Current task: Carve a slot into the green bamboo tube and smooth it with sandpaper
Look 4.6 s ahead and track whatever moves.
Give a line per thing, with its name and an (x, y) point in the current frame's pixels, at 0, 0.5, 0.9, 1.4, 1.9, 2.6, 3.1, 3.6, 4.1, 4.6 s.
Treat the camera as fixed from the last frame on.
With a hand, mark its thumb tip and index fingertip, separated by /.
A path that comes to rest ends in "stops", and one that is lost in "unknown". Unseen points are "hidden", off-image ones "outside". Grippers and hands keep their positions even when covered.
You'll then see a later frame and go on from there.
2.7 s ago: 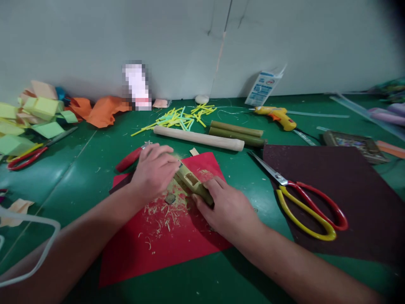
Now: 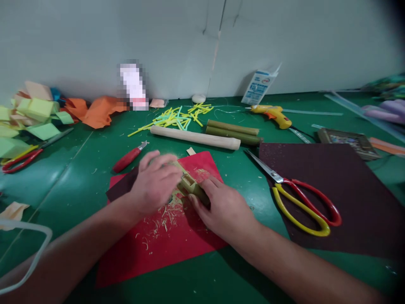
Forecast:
small folded sandpaper piece: (178, 171) (182, 176) hidden hidden hidden hidden (170, 165) (182, 174) hidden hidden
left hand: (175, 175)/(182, 175) (176, 176)/(181, 175) (175, 174)/(181, 175) (176, 174)/(182, 175) (182, 182)/(190, 182) (183, 184)/(192, 185) (168, 160)/(169, 163) (177, 177)/(185, 171) (186, 188)/(191, 186) (182, 182)/(187, 179)

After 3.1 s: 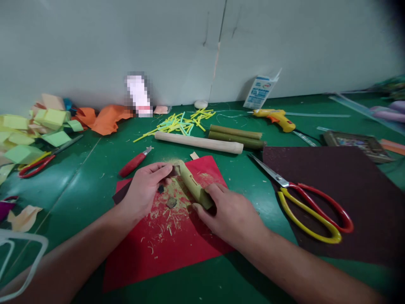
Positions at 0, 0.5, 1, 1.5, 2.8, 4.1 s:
small folded sandpaper piece: (174, 171) (186, 179) hidden hidden hidden (199, 189)
left hand: (172, 165)/(173, 168) (181, 182)/(189, 176) (190, 193)/(195, 191) (186, 187)/(190, 184) (183, 186)/(191, 184) (196, 201)/(202, 199)
right hand: (199, 203)/(207, 199) (197, 203)/(207, 199) (198, 204)/(207, 200) (197, 204)/(207, 200) (206, 212)/(199, 188) (206, 214)/(200, 195)

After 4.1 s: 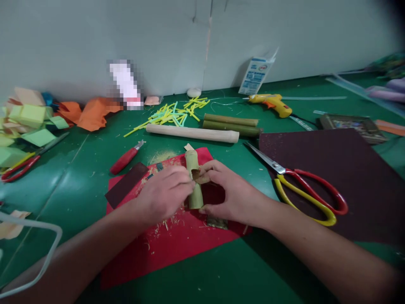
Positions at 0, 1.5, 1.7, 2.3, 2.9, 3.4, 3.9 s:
green bamboo tube with slot: (194, 180) (194, 178) (195, 180) (194, 180) (192, 180) (191, 184) (197, 188)
small folded sandpaper piece: (194, 182) (194, 197) (189, 189) (191, 186) (191, 183) (194, 189) (197, 195)
left hand: (190, 194)/(197, 192) (188, 204)/(197, 201) (186, 195)/(193, 190) (185, 193)/(192, 189) (186, 189)/(193, 185) (188, 195)/(196, 192) (193, 200)/(201, 196)
right hand: (201, 207)/(195, 188) (208, 204)/(197, 184) (209, 206)/(198, 184) (200, 217)/(192, 155) (201, 213)/(190, 149) (197, 223)/(185, 156) (201, 224)/(185, 157)

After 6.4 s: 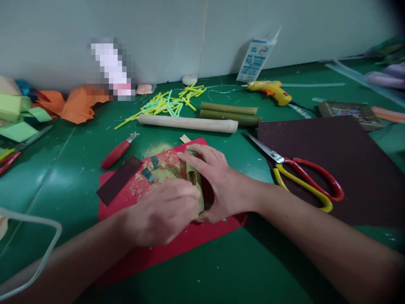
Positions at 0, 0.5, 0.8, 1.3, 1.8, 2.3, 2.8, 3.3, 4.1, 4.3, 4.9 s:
left hand: (193, 210)/(198, 211) (191, 201)/(198, 201) (191, 201)/(198, 201) (193, 206)/(201, 208) (191, 200)/(198, 200) (190, 206)/(199, 206) (184, 199)/(194, 197) (187, 200)/(195, 203) (190, 203)/(196, 208) (190, 209)/(199, 213) (190, 207)/(196, 212)

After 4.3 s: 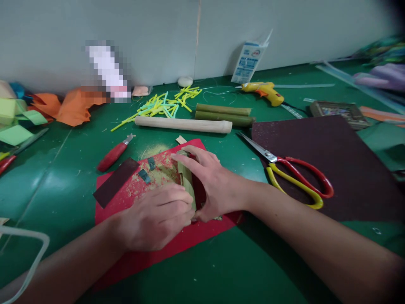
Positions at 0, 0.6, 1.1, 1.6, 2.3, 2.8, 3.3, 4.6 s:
small folded sandpaper piece: hidden hidden hidden (182, 179) (193, 193) (192, 190) (189, 184) (190, 182)
left hand: (187, 209)/(196, 213) (187, 207)/(193, 211) (183, 196)/(189, 196) (177, 181)/(180, 177) (186, 196)/(194, 196) (184, 195)/(195, 190) (180, 187)/(190, 181) (187, 186)/(190, 182)
right hand: (195, 218)/(175, 157) (196, 219)/(175, 158) (194, 218)/(175, 158) (195, 225)/(179, 158) (195, 219)/(181, 151) (196, 218)/(182, 152) (196, 218)/(183, 150) (194, 218)/(184, 149)

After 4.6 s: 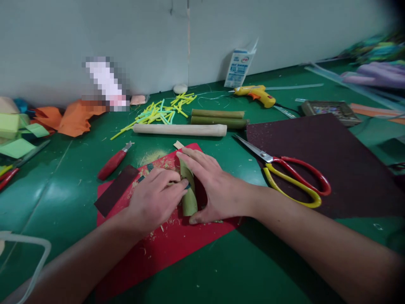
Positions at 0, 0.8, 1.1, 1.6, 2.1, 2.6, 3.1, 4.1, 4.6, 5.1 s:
green bamboo tube with slot: (188, 186) (187, 189) (187, 189) (189, 190) (189, 190) (188, 188) (188, 188) (187, 183) (195, 173) (196, 174)
small folded sandpaper piece: (187, 186) (190, 211) (192, 213) (191, 205) (188, 191) (190, 196) (188, 192) (192, 211) (184, 188) (182, 188)
left hand: (184, 190)/(187, 186) (184, 205)/(190, 205) (187, 208)/(191, 209) (187, 209)/(192, 209) (186, 207)/(190, 205) (185, 199)/(190, 196) (184, 196)/(189, 192) (186, 207)/(193, 205) (179, 194)/(185, 188) (178, 191)/(183, 188)
right hand: (192, 223)/(179, 154) (195, 225)/(171, 162) (196, 224)/(172, 163) (196, 224)/(173, 164) (197, 223)/(173, 165) (197, 225)/(175, 163) (201, 228)/(177, 161) (198, 215)/(175, 159) (185, 201)/(196, 158) (186, 205)/(195, 158)

